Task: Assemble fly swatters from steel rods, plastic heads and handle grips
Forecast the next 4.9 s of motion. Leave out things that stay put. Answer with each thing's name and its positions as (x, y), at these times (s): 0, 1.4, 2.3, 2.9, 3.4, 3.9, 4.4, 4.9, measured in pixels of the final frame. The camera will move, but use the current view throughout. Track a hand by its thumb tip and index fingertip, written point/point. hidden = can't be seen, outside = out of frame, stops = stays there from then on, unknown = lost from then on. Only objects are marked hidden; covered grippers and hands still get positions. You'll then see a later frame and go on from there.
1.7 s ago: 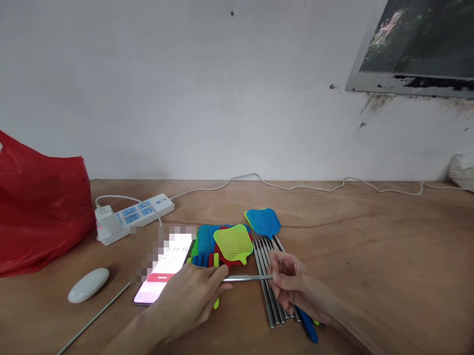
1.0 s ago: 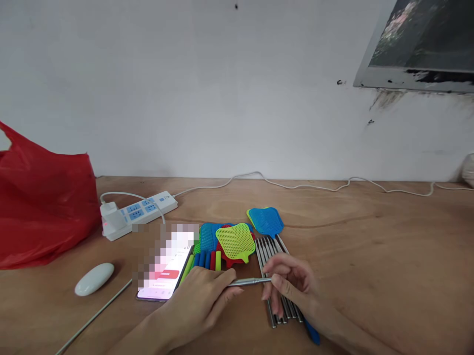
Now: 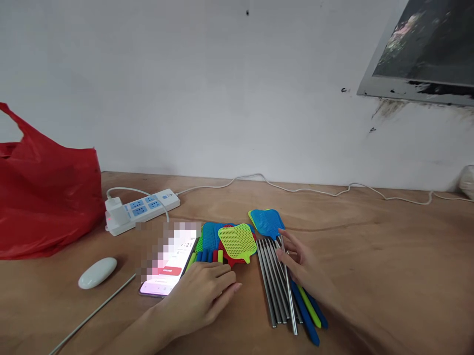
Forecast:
blue swatter head: (268, 222) (274, 222) (277, 222) (286, 209) (265, 209) (252, 224) (243, 248) (242, 245)
telescopic steel rod: hidden (285, 243) (290, 250) (303, 245) (293, 254) (286, 267) (294, 291) (294, 293)
blue handle grip: (318, 312) (322, 321) (320, 312) (337, 312) (335, 313) (333, 321) (334, 328) (339, 333)
left hand: (237, 282)/(226, 299) (239, 288)/(231, 302) (237, 286)/(229, 300) (237, 288)/(230, 301) (236, 286)/(230, 299) (222, 254)/(227, 244) (227, 251)/(226, 232) (229, 249)/(233, 244)
right hand: (277, 247)/(276, 231) (277, 267)/(273, 267) (295, 255)/(293, 251) (303, 247)/(299, 236) (284, 240)/(277, 242) (275, 249)/(269, 258) (270, 267)/(279, 293) (272, 268)/(287, 297)

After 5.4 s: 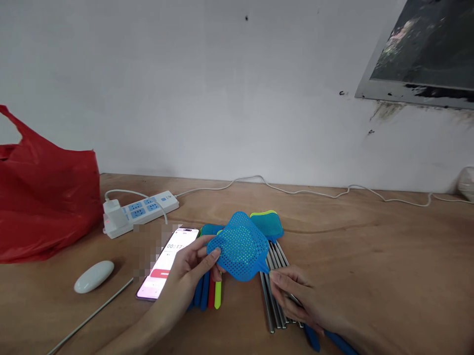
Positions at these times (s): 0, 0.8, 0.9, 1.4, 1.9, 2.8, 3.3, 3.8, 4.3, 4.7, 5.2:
blue swatter head: (239, 246) (239, 245) (236, 242) (227, 239) (235, 243) (238, 241) (241, 247) stops
telescopic steel rod: (295, 300) (295, 298) (294, 296) (299, 278) (300, 280) (296, 280) (296, 278) (297, 278) (296, 279) (295, 277) (275, 261)
blue handle grip: (341, 343) (341, 342) (342, 342) (340, 333) (341, 334) (338, 336) (329, 331) (317, 330) (312, 331) (300, 325) (241, 281)
left hand: (223, 248)/(227, 244) (222, 249)/(225, 241) (215, 242)/(216, 237) (220, 242)/(217, 229) (220, 242)/(221, 240) (237, 279)/(244, 257) (234, 279)/(243, 266) (232, 276)/(242, 264) (231, 271)/(238, 263) (232, 270)/(238, 263) (239, 289)/(233, 291)
right hand: (271, 270)/(279, 305) (272, 272)/(283, 299) (276, 271)/(286, 298) (283, 252)/(286, 275) (282, 255)/(284, 277) (277, 256)/(279, 279) (280, 252)/(278, 274) (283, 248)/(283, 270) (282, 248)/(281, 270) (287, 241)/(283, 261) (288, 244)/(277, 254)

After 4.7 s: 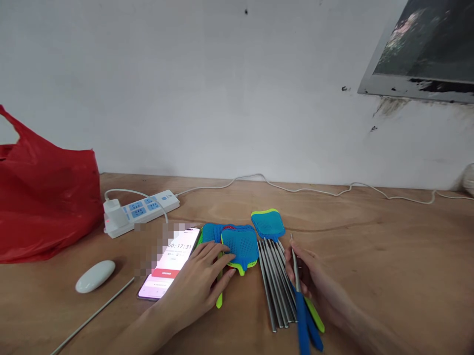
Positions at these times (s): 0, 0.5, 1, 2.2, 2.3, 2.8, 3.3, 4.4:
telescopic steel rod: (297, 276) (276, 260) (281, 258) (290, 269) (290, 269) (287, 276) (288, 277) (284, 287)
blue handle grip: (303, 324) (242, 280) (245, 280) (202, 272) (205, 266) (225, 282) (228, 279) (226, 270)
left hand: (233, 269)/(239, 262) (240, 289)/(234, 290) (235, 283)/(228, 301) (223, 251)/(231, 250) (223, 249)/(228, 243) (229, 257)/(228, 251) (231, 269)/(234, 258) (229, 265)/(234, 254)
right hand: (288, 240)/(285, 260) (290, 243)/(279, 253) (298, 243)/(291, 253) (301, 237)/(300, 252) (300, 237)/(300, 252) (297, 239)/(295, 254) (296, 238)/(294, 255) (287, 242)/(283, 262)

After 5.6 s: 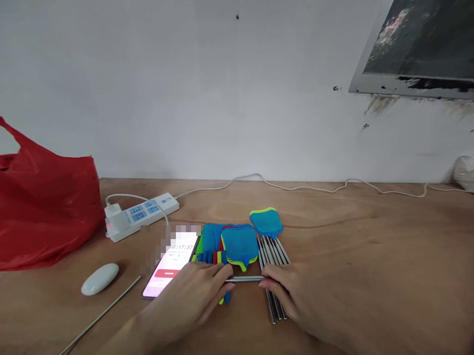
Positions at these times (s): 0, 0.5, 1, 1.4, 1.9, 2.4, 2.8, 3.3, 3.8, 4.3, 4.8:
telescopic steel rod: (246, 279) (247, 288) (255, 293) (245, 289) (247, 301) (254, 300) (250, 297) (248, 291) (249, 293) (246, 295) (246, 288)
left hand: (232, 282)/(225, 291) (221, 293)/(211, 309) (249, 298)/(246, 306) (228, 291)/(222, 303) (241, 301)/(237, 311) (245, 306)/(235, 316) (239, 302)/(233, 314) (231, 292)/(222, 307) (238, 296)/(229, 305) (232, 296)/(223, 309) (206, 288)/(194, 302)
right hand: (263, 278)/(271, 294) (272, 286)/(286, 304) (265, 291)/(283, 313) (284, 283)/(295, 302) (275, 302)/(279, 318) (268, 299)/(275, 321) (275, 296)/(282, 317) (291, 292)/(298, 307) (283, 302)/(284, 311) (277, 298)/(283, 311) unknown

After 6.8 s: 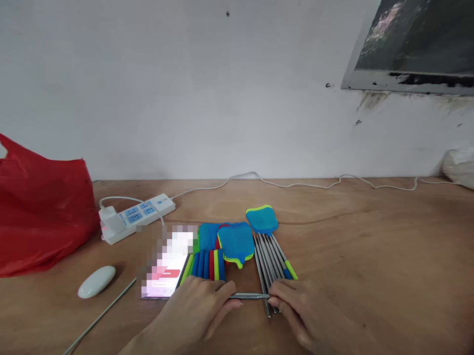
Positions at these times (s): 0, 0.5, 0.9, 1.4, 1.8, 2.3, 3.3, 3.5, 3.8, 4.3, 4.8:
telescopic steel rod: (246, 296) (246, 292) (257, 277) (289, 268) (279, 268) (279, 268) hidden hidden hidden hidden hidden
lime green swatter head: (260, 207) (260, 207) (260, 207) (260, 207) (260, 207) (260, 207) (271, 205) (271, 200) (263, 206) (244, 220) (232, 253)
steel rod with lime green grip: (293, 272) (293, 272) (293, 272) (293, 272) (293, 272) (293, 272) (298, 269) (300, 268) (299, 272) (293, 286) (307, 309)
left hand: (237, 300)/(225, 310) (226, 298)/(220, 311) (242, 290)/(230, 308) (232, 279)/(224, 294) (229, 277)/(222, 292) (225, 275)/(221, 289) (227, 275)/(222, 290) (227, 276)/(220, 293) (226, 277)/(220, 292) (218, 255)/(218, 265) (214, 249)/(214, 275)
right hand: (275, 295)/(283, 317) (282, 285)/(296, 309) (274, 266)/(266, 268) (269, 227)/(275, 239) (266, 242)/(265, 230) (280, 244)/(281, 247) (284, 246)/(288, 249) (286, 240)/(286, 238) unknown

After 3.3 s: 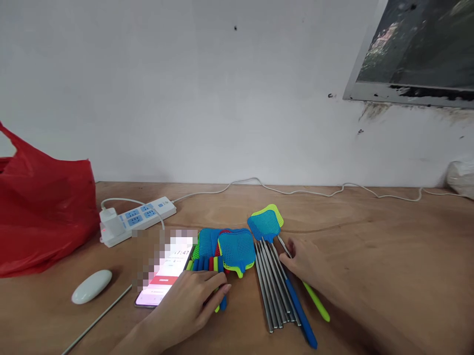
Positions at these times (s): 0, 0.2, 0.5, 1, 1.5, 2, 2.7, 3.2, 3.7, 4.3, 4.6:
lime green swatter head: (273, 211) (274, 206) (266, 212) (247, 226) (234, 260) (234, 251) (238, 264) (240, 247) (232, 246) (241, 251) (241, 251)
steel rod with lime green grip: (303, 280) (306, 279) (306, 283) (307, 294) (319, 321) (318, 318) (311, 298) (307, 291) (307, 288) (303, 284) (287, 277)
left hand: (227, 284)/(221, 300) (227, 285)/(219, 303) (226, 286)/(219, 303) (218, 262)/(218, 273) (215, 256)/(213, 283) (213, 252)/(206, 276) (216, 251)/(209, 275) (219, 256)/(222, 247) (218, 256)/(222, 249) (222, 267)/(228, 261) (226, 278)/(231, 283)
right hand: (286, 254)/(291, 258) (289, 249)/(288, 246) unknown

